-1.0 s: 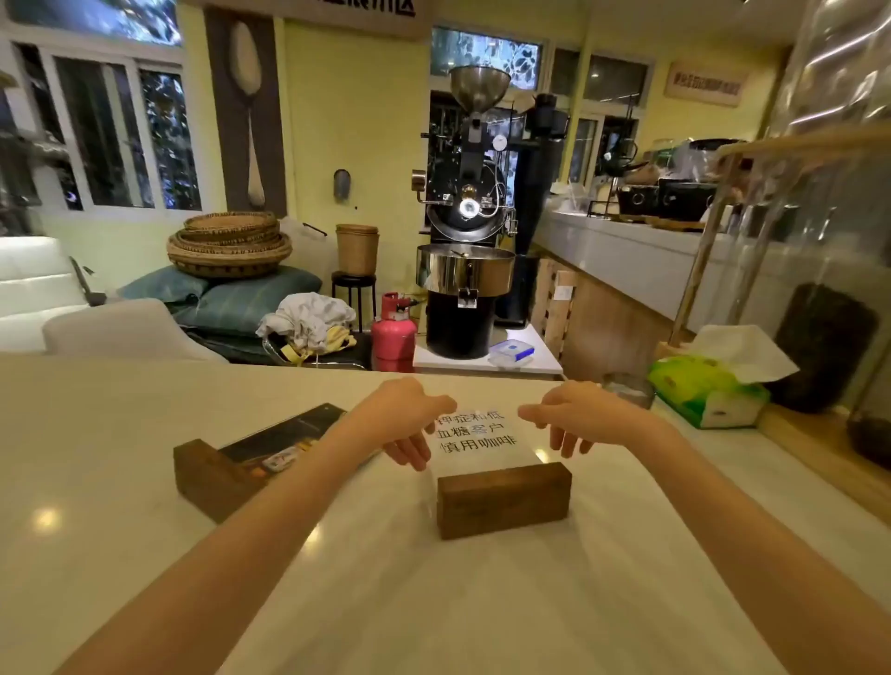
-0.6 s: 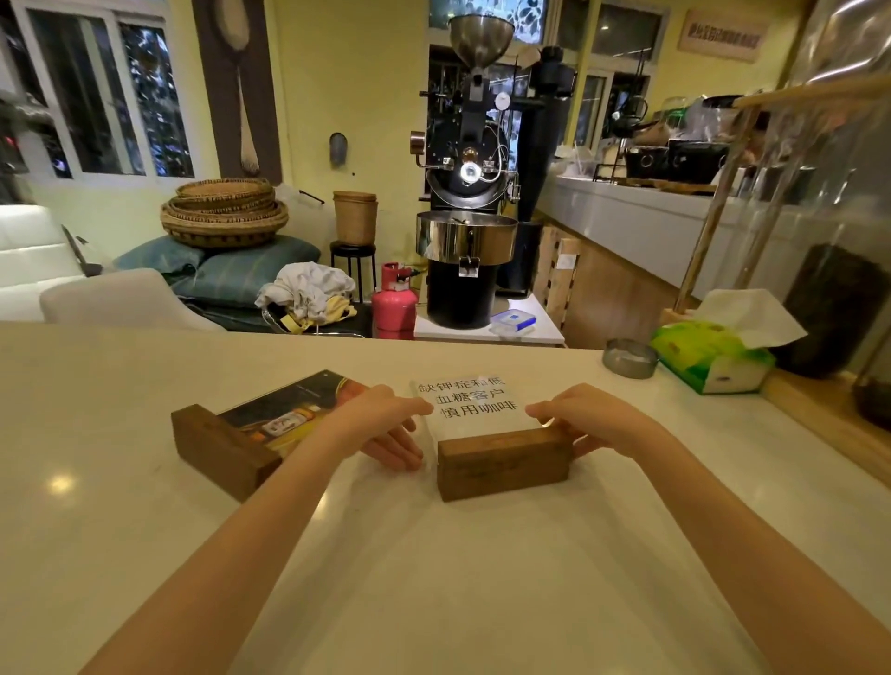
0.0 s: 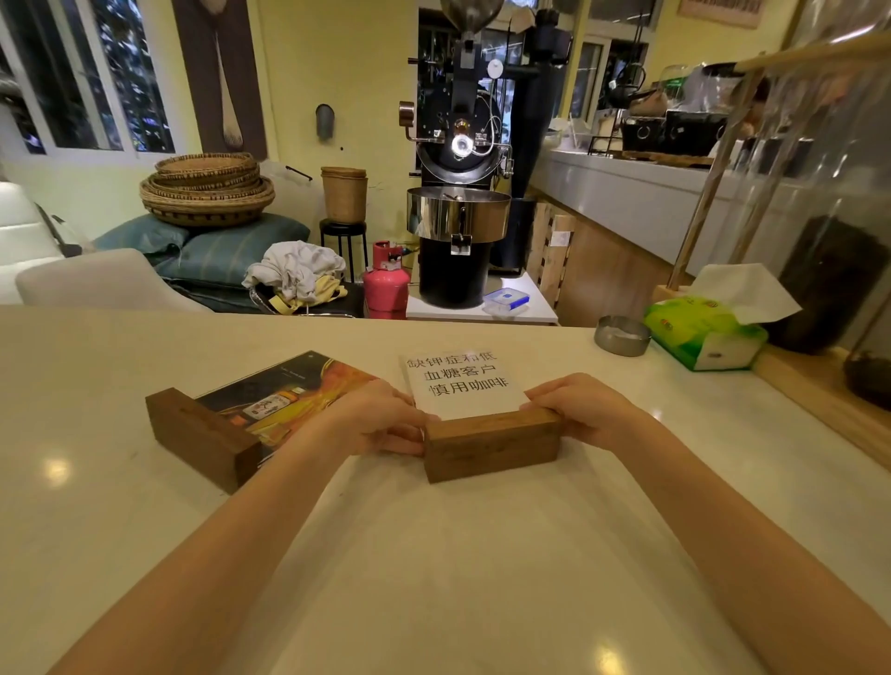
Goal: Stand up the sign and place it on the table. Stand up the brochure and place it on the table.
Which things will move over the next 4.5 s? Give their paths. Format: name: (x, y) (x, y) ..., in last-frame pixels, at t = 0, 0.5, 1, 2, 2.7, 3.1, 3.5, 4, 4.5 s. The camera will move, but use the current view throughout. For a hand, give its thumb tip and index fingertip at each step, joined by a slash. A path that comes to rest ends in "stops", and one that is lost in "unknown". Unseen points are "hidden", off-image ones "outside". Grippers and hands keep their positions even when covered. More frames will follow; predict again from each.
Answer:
white text sign with wooden base: (476, 408) (477, 347) (494, 360) stops
black and orange whisky brochure with wooden base: (265, 415) (265, 415) (265, 415) (265, 415) (260, 409) (271, 369) (278, 349) (292, 356) (302, 353)
left hand: (442, 426)/(439, 420) (440, 389)/(424, 352) (449, 404)/(450, 353) (269, 358)/(278, 350) (238, 384)/(246, 379) (250, 368)/(258, 347) (260, 368)/(260, 342) (281, 368)/(279, 339) (292, 375)/(275, 319)
right hand: (519, 411)/(516, 403) (515, 380)/(521, 353) (521, 393)/(526, 362) (307, 424)/(319, 424) (288, 430)/(290, 429) (309, 395)/(319, 377) (329, 392)/(342, 360) (349, 401)/(359, 363) (549, 383)/(566, 357)

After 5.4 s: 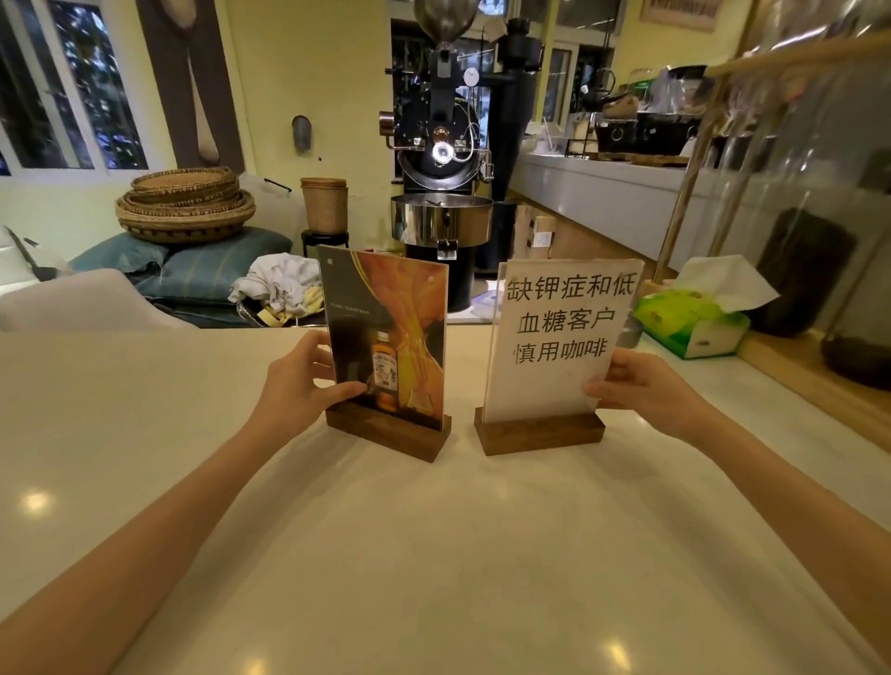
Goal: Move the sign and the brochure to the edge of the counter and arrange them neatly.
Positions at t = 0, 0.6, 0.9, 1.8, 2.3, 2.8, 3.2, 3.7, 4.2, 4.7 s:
white text sign with wooden base: (558, 356) (724, 366) (811, 374) outside outside outside outside outside outside outside
black and orange whisky brochure with wooden base: (387, 352) (551, 332) (630, 330) (777, 326) (818, 329) (826, 327) (839, 320) (836, 315) (842, 316) (849, 318)
left hand: (364, 386)/(342, 342) (524, 359)/(505, 322) (598, 357)/(578, 321) (739, 353)/(722, 311) (776, 370)/(760, 311) (793, 375)/(776, 315) (780, 395)/(784, 378) (782, 398)/(792, 385) (797, 398)/(795, 392) (842, 422)/(836, 431)
right hand: (586, 389)/(572, 353) (762, 409)/(747, 370) (853, 425)/(838, 390) outside outside outside outside (887, 269)/outside (882, 264)/outside outside

